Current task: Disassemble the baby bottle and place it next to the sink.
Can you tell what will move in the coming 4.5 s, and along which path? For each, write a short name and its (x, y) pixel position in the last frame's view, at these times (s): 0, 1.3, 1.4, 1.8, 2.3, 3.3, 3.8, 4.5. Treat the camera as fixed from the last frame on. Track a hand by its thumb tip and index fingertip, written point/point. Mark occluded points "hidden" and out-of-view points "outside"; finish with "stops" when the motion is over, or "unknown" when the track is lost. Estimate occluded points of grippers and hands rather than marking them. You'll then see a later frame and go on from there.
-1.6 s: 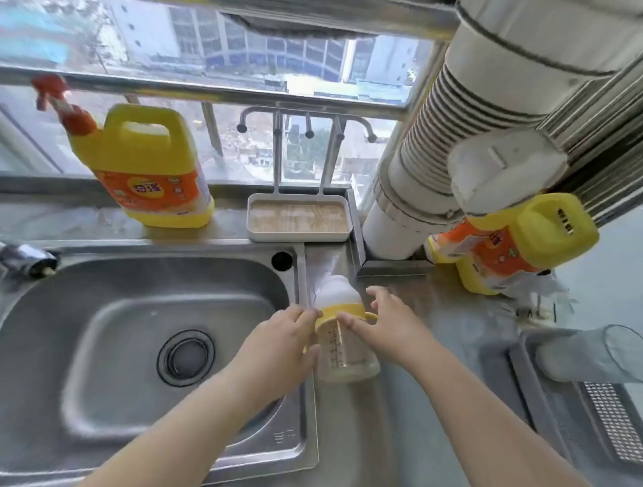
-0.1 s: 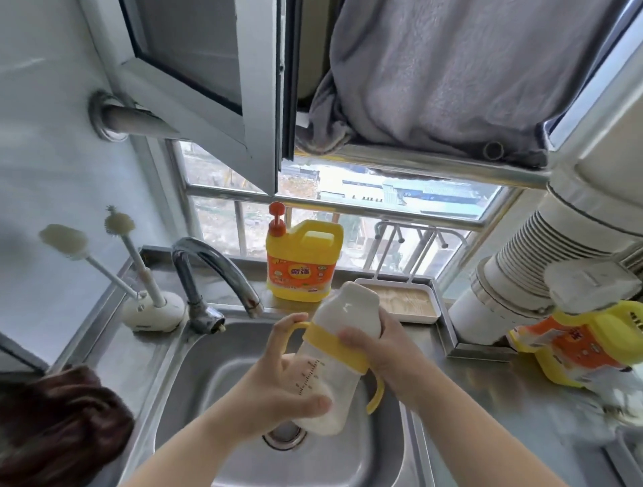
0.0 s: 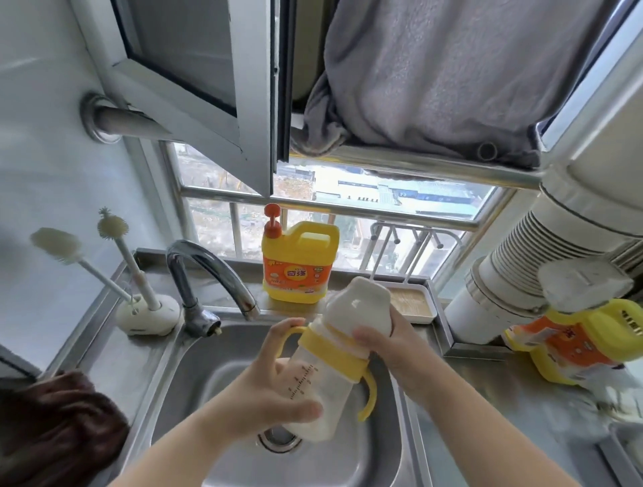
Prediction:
clear baby bottle body: (315, 399) (386, 411) (388, 410) (399, 398) (397, 407) (425, 413) (452, 428) (449, 396)
white dome bottle cap: (360, 306) (416, 379) (416, 379) (433, 377) hidden hidden (440, 353) (440, 353)
bottle collar with yellow handles: (333, 352) (419, 367) (421, 366) (436, 357) (434, 366) (473, 364) (537, 373) (551, 367)
yellow bottle nipple spout: hidden (396, 358) (398, 357) (412, 346) (430, 354) (465, 351) (543, 373) (542, 368)
left hand: (319, 413)/(311, 322) (399, 430)/(371, 358) (401, 430)/(373, 357) (413, 420)/(384, 343) (418, 439)/(401, 385) (441, 437)/(437, 391) (470, 465)/(445, 407) (437, 404)/(419, 362)
right hand: (347, 341)/(345, 302) (417, 395)/(424, 354) (416, 395)/(424, 353) (438, 353)/(433, 340) (407, 375)/(411, 346) (448, 376)/(436, 339) (519, 381)/(514, 363) (522, 378)/(514, 353)

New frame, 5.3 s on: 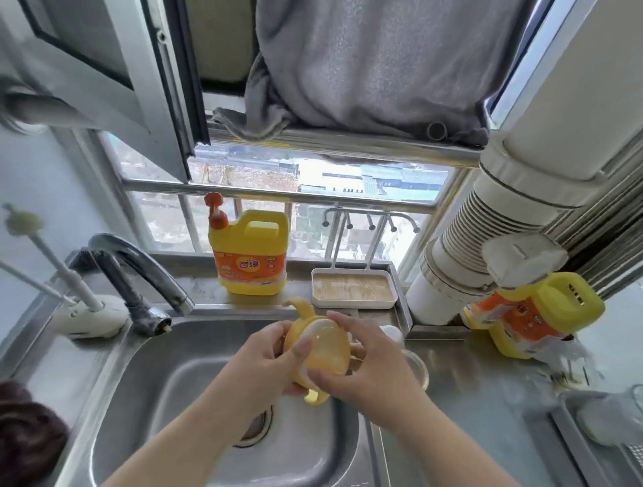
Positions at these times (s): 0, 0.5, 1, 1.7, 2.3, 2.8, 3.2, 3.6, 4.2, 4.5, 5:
bottle collar with yellow handles: (304, 346) (276, 382) (303, 388) (420, 420) (418, 409) stops
yellow bottle nipple spout: (327, 348) (307, 368) (343, 383) (497, 426) (477, 419) (432, 408) (393, 420) (340, 374) (364, 399) outside (426, 466)
short translucent straw: hidden hidden (322, 406) (460, 426) (445, 424) (409, 405) (379, 402) (351, 399) (312, 396) (411, 459) (406, 457)
left hand: (318, 336)/(319, 335) (296, 356)/(295, 364) (323, 362)/(324, 358) (396, 402)/(386, 410) (396, 416)/(388, 413) (407, 408)/(411, 409) (381, 418)/(379, 425) (333, 371)/(329, 391) (303, 395)/(324, 391) (390, 456)/(388, 458) (380, 446)/(391, 452)
right hand: (309, 377)/(322, 312) (296, 369)/(298, 327) (336, 392)/(322, 334) (480, 426)/(476, 386) (462, 424)/(464, 390) (406, 426)/(405, 389) (380, 436)/(369, 388) (330, 381)/(331, 345) (358, 407)/(364, 371) (437, 486)/(451, 454) (408, 477)/(416, 449)

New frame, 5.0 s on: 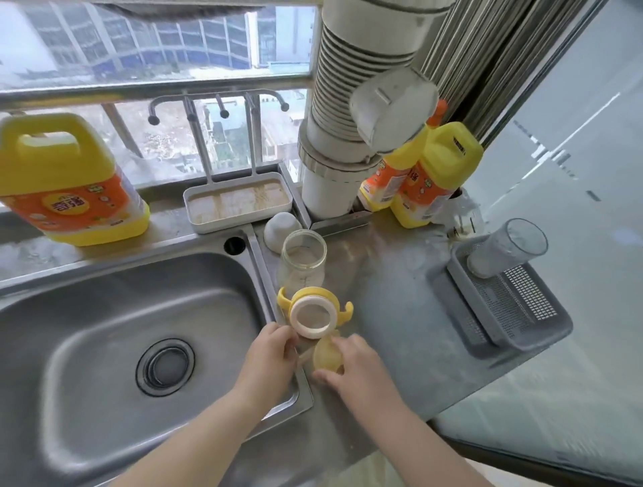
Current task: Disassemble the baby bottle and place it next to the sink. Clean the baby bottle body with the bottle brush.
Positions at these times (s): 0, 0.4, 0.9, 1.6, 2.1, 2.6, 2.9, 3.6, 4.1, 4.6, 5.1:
large white bottle brush: hidden hidden outside outside outside outside outside (39, 224) outside outside (44, 219)
left hand: (289, 350)/(299, 352) (293, 353)/(291, 355) (156, 359)/(155, 349) outside outside outside outside outside outside outside outside
right hand: (315, 369)/(323, 340) (319, 363)/(313, 333) (217, 317)/(207, 299) outside outside outside outside (28, 219)/(22, 227) outside outside (39, 216)/(17, 213)

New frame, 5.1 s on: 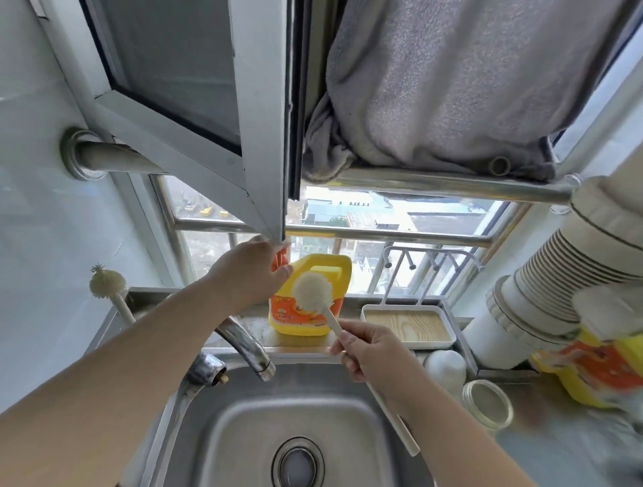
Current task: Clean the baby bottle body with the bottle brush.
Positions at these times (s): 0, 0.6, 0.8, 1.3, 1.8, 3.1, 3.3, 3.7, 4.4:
clear baby bottle body: (483, 408) (483, 408) (473, 412) (469, 394) (352, 417) (323, 450) (341, 437) (353, 427) (341, 422)
large white bottle brush: (347, 340) (584, 457) (605, 465) (598, 430) (431, 417) (364, 448) (383, 440) (397, 433) (393, 427)
left hand: (294, 264)/(291, 240) (483, 434)/(452, 374) (507, 438)/(467, 372) (500, 425)/(483, 367) (377, 449)/(373, 390) outside/(336, 408) (360, 477)/(352, 398) (375, 467)/(366, 391) (362, 458)/(351, 382)
right hand: (341, 336)/(325, 329) (571, 459)/(561, 442) (597, 477)/(580, 455) (583, 441)/(569, 423) (428, 409)/(408, 405) (361, 431)/(364, 435) (379, 428)/(384, 435) (390, 420)/(391, 424) (391, 414)/(392, 419)

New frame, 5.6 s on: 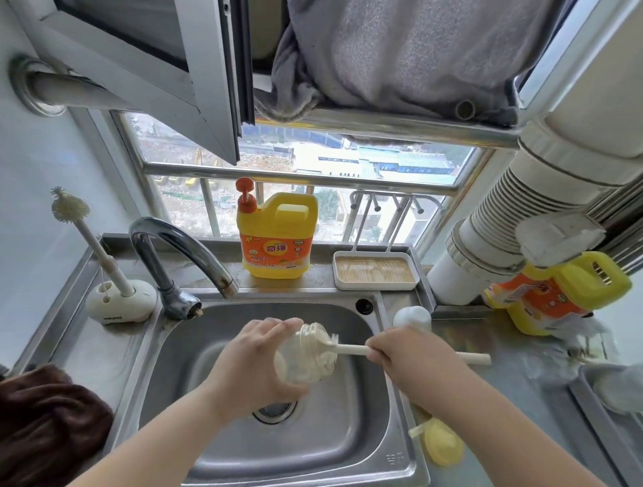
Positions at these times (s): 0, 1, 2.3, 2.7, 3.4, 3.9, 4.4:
clear baby bottle body: (299, 356) (301, 356) (296, 355) (305, 369) (302, 358) (302, 345) (310, 359)
large white bottle brush: (362, 350) (337, 362) (351, 367) (342, 374) (338, 382) (358, 368) (349, 382)
left hand: (308, 390)/(303, 323) (305, 394)/(306, 330) (303, 388)/(304, 324) (306, 390)/(314, 332) (300, 387)/(312, 324) (296, 391)/(304, 321) (309, 393)/(317, 325)
right hand: (372, 347)/(373, 362) (336, 356)/(346, 364) (359, 362)/(362, 369) (343, 371)/(341, 388) (339, 369)/(341, 393) (363, 358)/(360, 372) (356, 371)/(352, 384)

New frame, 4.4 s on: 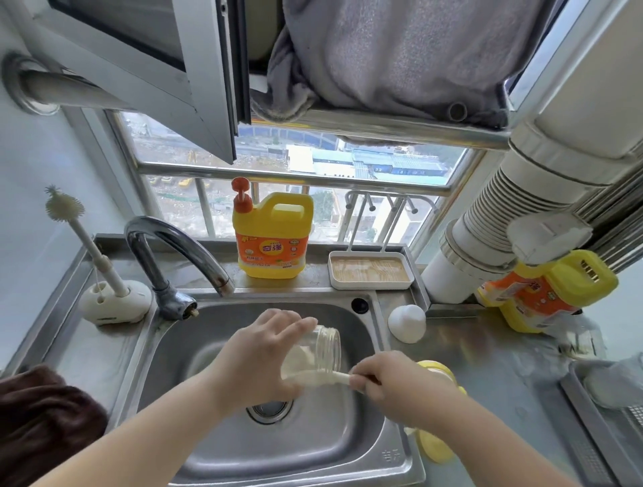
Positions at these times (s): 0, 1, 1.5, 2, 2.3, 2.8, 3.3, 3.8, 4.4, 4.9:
clear baby bottle body: (306, 356) (292, 357) (281, 353) (283, 344) (288, 352) (293, 360) (298, 357) (304, 350) (288, 349) (281, 343)
large white bottle brush: (346, 379) (334, 382) (329, 372) (345, 340) (343, 373) (352, 382) (331, 379) (333, 375) (337, 378) (348, 373)
left hand: (306, 390)/(313, 323) (286, 393)/(299, 326) (278, 387)/(288, 319) (286, 380)/(286, 306) (290, 390)/(287, 315) (287, 404)/(291, 323) (294, 395)/(303, 308) (299, 383)/(305, 315) (284, 379)/(289, 310) (275, 383)/(282, 310)
right hand: (352, 368)/(348, 381) (336, 373)/(340, 398) (331, 365)/(331, 379) (348, 343)/(356, 352) (345, 366)/(345, 383) (353, 375)/(358, 401) (331, 370)/(340, 402) (335, 363)/(347, 389) (342, 362)/(345, 391) (352, 364)/(357, 388)

